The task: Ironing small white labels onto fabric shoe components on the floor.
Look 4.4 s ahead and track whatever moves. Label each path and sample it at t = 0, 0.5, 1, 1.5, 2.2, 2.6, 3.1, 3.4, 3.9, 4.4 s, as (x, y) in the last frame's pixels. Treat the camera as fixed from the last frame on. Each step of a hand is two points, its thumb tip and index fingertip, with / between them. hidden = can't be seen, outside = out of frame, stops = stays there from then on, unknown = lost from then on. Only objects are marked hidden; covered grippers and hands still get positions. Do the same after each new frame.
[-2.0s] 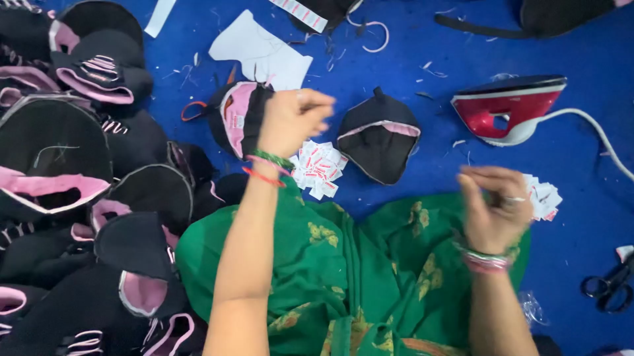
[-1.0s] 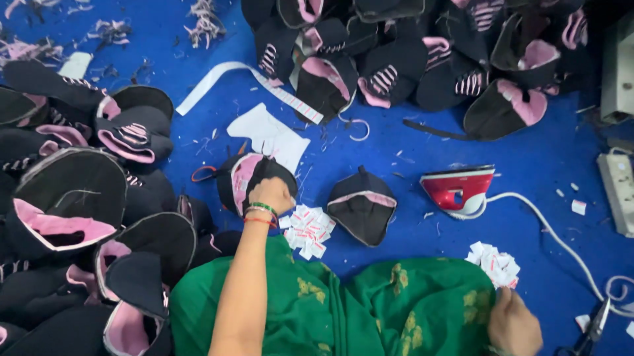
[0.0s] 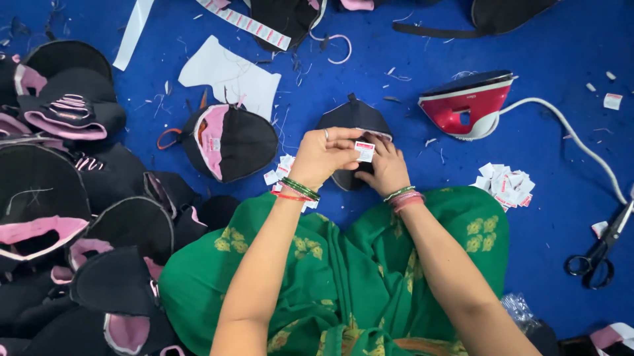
red and white electric iron: (466, 105) (466, 105) (466, 105) (466, 105) (466, 105) (466, 105) (451, 101) (410, 126) (413, 124) (398, 127)
black shoe upper with pink lining: (355, 140) (353, 139) (356, 134) (354, 132) (361, 116) stops
small white label with red print: (364, 151) (347, 161) (349, 126) (353, 121) (359, 107) (361, 104) (363, 104) (364, 104) (366, 104) hidden
left hand: (356, 154)/(360, 134) (347, 157)/(347, 154) (343, 124)/(342, 118) (350, 119)/(346, 117) (351, 125)/(357, 109) (352, 124)/(358, 105) (355, 125)/(359, 106) (355, 124)/(358, 106) (353, 125)/(357, 105) (368, 133)/(345, 101)
right hand: (358, 177)/(362, 144) (358, 176)/(364, 125) (358, 175)/(354, 132) (359, 175)/(359, 125) (371, 156)/(365, 107) (415, 145)/(436, 134) (438, 107)/(466, 65) (381, 133)/(387, 102) (386, 124)/(397, 96) (375, 121)/(385, 95)

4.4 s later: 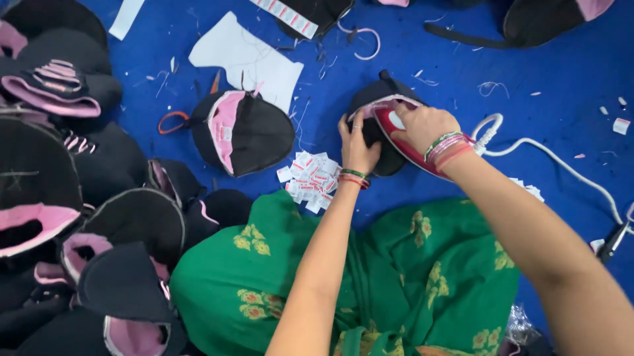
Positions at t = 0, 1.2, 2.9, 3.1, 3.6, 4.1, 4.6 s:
red and white electric iron: (414, 138) (412, 135) (527, 93) (521, 93) (503, 135) (440, 146) (420, 148)
black shoe upper with pink lining: (243, 133) (243, 133) (243, 133) (243, 133) (321, 89) (391, 142) (386, 137)
left hand: (379, 142)/(360, 108) (374, 144)/(361, 106) outside (282, 67)/(282, 45) (287, 98)/(295, 69) (360, 134)/(380, 110) (355, 139)/(380, 112)
right hand: (392, 131)/(403, 106) (393, 122)/(406, 99) (501, 99)/(521, 98) (489, 104)/(508, 96) (473, 121)/(489, 90) (409, 142)/(414, 119) (391, 133)/(396, 111)

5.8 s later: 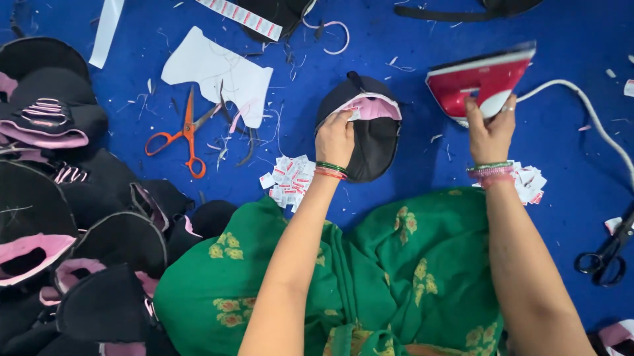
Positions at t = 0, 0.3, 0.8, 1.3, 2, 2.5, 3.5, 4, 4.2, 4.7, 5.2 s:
red and white electric iron: (479, 87) (477, 89) (482, 90) (482, 90) (482, 90) (482, 90) (407, 109) (363, 124) (363, 125) (438, 147) (473, 61)
black shoe upper with pink lining: (360, 128) (356, 127) (357, 119) (363, 129) (365, 129) (366, 127) (340, 113) (333, 117) (336, 120) (342, 126) (342, 114)
small white label with red print: (354, 115) (353, 112) (344, 103) (344, 103) (344, 103) (344, 103) (344, 103) (344, 103) (344, 103) (344, 103) (339, 100)
left hand: (349, 122)/(350, 112) (350, 124)/(350, 111) (340, 130)/(344, 117) (358, 125)/(358, 120) (362, 121)/(359, 121) (360, 120)/(357, 120) (336, 136)/(308, 106) (333, 141)/(312, 107) (332, 143)/(314, 108) (325, 139)/(325, 114) (345, 105)/(343, 103)
right hand: (471, 98)/(490, 90) (462, 127)/(486, 116) (377, 135)/(389, 114) (374, 152)/(375, 128) (367, 157)/(372, 122) (368, 156)/(373, 123) (397, 114)/(420, 80) (343, 121)/(349, 97) (341, 116)/(353, 95) (411, 134)/(427, 106) (465, 74)/(491, 70)

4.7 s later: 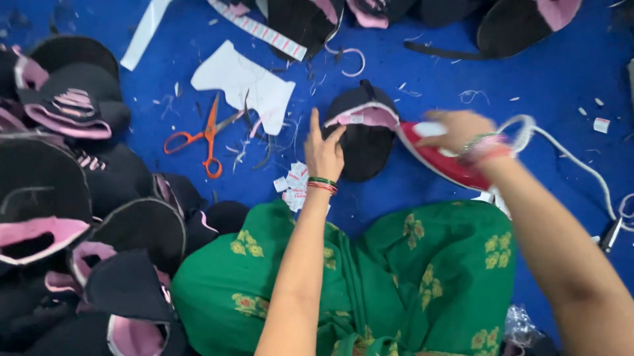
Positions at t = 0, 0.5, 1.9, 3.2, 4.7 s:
red and white electric iron: (448, 150) (476, 76) (488, 99) stops
black shoe upper with pink lining: (361, 132) (354, 125) (367, 152) (364, 140) (375, 147)
left hand: (339, 147)/(341, 123) (356, 118)/(354, 116) (363, 144)/(361, 142) (359, 167)/(353, 159) (357, 138)/(354, 131)
right hand: (421, 141)/(433, 118) (466, 90)/(487, 87) (382, 169)/(377, 145) (489, 199)/(498, 195) (377, 169)/(368, 148)

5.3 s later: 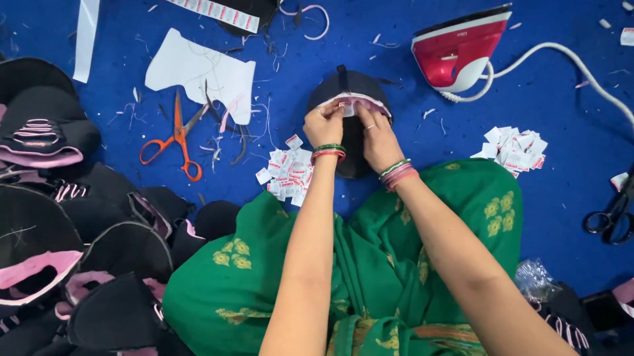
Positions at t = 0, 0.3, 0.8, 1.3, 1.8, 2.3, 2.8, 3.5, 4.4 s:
red and white electric iron: (460, 51) (460, 51) (460, 51) (460, 51) (460, 51) (431, 49) (349, 108) (357, 116) (457, 145)
black shoe upper with pink lining: (350, 121) (351, 117) (349, 109) (351, 105) (349, 103) (341, 104) (333, 104) (343, 107) (318, 156)
small white label with red print: (348, 110) (347, 105) (348, 96) (346, 93) (345, 90) (335, 91) hidden hidden hidden
left hand: (341, 106)/(338, 100) (332, 112)/(333, 103) (334, 113)/(338, 94) (341, 116)/(344, 92) (338, 123)/(345, 98) (334, 119)/(312, 90) (327, 124)/(310, 91) (329, 127)/(323, 92) (291, 114)/(294, 98)
right hand: (369, 132)/(357, 106) (366, 133)/(350, 108) (370, 115)/(358, 90) (368, 112)/(352, 91) (415, 112)/(420, 110) (432, 60)/(460, 34) (334, 97)/(347, 75) (340, 102)/(356, 80) (437, 131)/(463, 106)

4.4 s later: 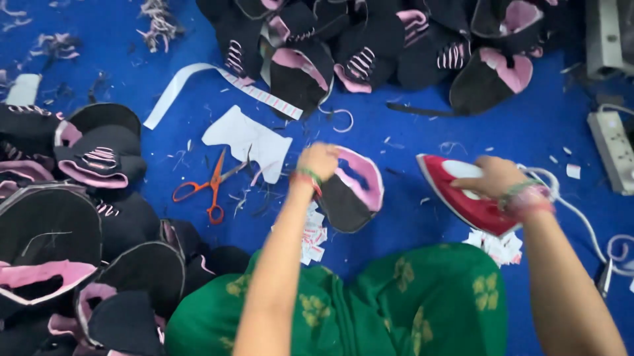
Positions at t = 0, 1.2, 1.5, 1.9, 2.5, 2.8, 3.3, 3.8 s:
red and white electric iron: (470, 194) (478, 135) stops
black shoe upper with pink lining: hidden (371, 169) (388, 181) (381, 176) (379, 165) stops
small white label with red print: hidden hidden hidden hidden (323, 182) (321, 166) (382, 152) (381, 150)
left hand: (333, 150)/(337, 139) (353, 148)/(348, 136) (363, 185)/(358, 166) (357, 177)/(359, 165) (322, 183)/(316, 177) (323, 166)/(324, 164) (378, 145)/(380, 144) (375, 149)/(376, 146)
right hand: (452, 182)/(473, 168) (395, 191)/(392, 174) (405, 182)/(417, 162) (395, 202)/(403, 188) (376, 196)/(376, 153) (376, 194)/(378, 154) (377, 194)/(385, 159) (375, 194)/(384, 154)

